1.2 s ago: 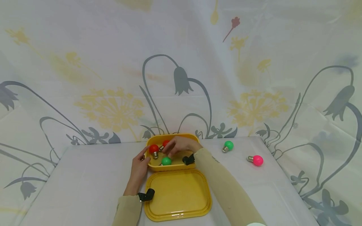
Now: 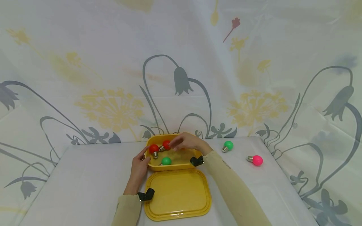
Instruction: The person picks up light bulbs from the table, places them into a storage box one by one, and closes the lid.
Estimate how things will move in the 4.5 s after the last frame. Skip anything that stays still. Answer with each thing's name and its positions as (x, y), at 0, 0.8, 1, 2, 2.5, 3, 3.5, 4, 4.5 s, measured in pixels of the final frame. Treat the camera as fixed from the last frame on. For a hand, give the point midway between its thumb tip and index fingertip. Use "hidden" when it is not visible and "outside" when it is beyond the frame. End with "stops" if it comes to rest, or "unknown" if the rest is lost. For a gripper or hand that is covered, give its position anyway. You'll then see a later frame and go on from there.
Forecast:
right hand: (173, 147) (185, 142) (188, 141) (213, 133) (224, 136) (229, 139) (228, 142) stops

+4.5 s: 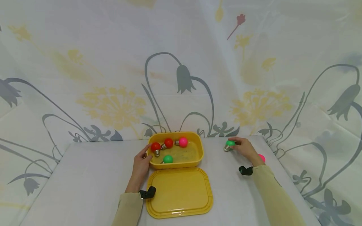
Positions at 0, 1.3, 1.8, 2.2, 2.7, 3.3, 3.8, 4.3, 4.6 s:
green light bulb: (230, 145) (229, 144) (228, 145) (228, 145) (226, 146) (222, 150) (217, 151) (210, 153) (207, 153)
right hand: (230, 142) (229, 142) (229, 143) (228, 143) (227, 145) (223, 149) (218, 150) (211, 153) (207, 152)

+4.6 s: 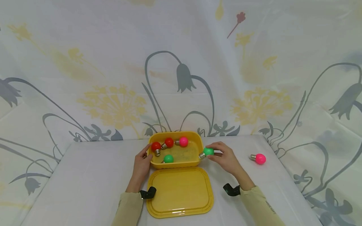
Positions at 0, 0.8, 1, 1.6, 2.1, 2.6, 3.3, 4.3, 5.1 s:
green light bulb: (207, 153) (193, 151) (190, 150) (186, 144) (184, 140) (182, 140) (180, 148) (181, 149) (182, 152)
right hand: (208, 152) (195, 149) (192, 147) (187, 142) (186, 138) (183, 138) (181, 144) (182, 147) (182, 150)

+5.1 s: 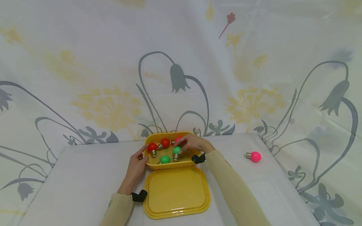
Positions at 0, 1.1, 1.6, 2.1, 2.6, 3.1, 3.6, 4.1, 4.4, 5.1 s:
right hand: (178, 150) (179, 153) (178, 152) (178, 148) (180, 145) (187, 141) (202, 138) (219, 140) (229, 142) (249, 146)

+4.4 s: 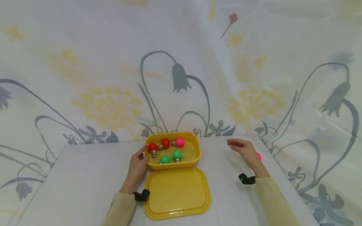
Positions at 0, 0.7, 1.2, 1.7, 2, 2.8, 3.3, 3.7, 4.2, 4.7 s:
pink light bulb: (259, 156) (259, 156) (259, 156) (251, 156) (250, 156) (251, 156) (251, 156) (249, 156) (245, 155) (240, 155)
right hand: (229, 142) (249, 147) (258, 151) (254, 155) (252, 156) (252, 155) (252, 155) (250, 155) (246, 155) (241, 154)

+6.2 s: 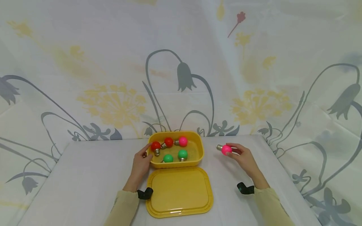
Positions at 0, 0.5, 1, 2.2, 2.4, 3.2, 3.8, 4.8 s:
pink light bulb: (225, 149) (218, 146) (212, 144) (197, 139) (194, 138) (184, 140) (179, 142) (179, 147)
right hand: (227, 148) (220, 145) (214, 141) (199, 136) (196, 135) (185, 136) (180, 139) (181, 144)

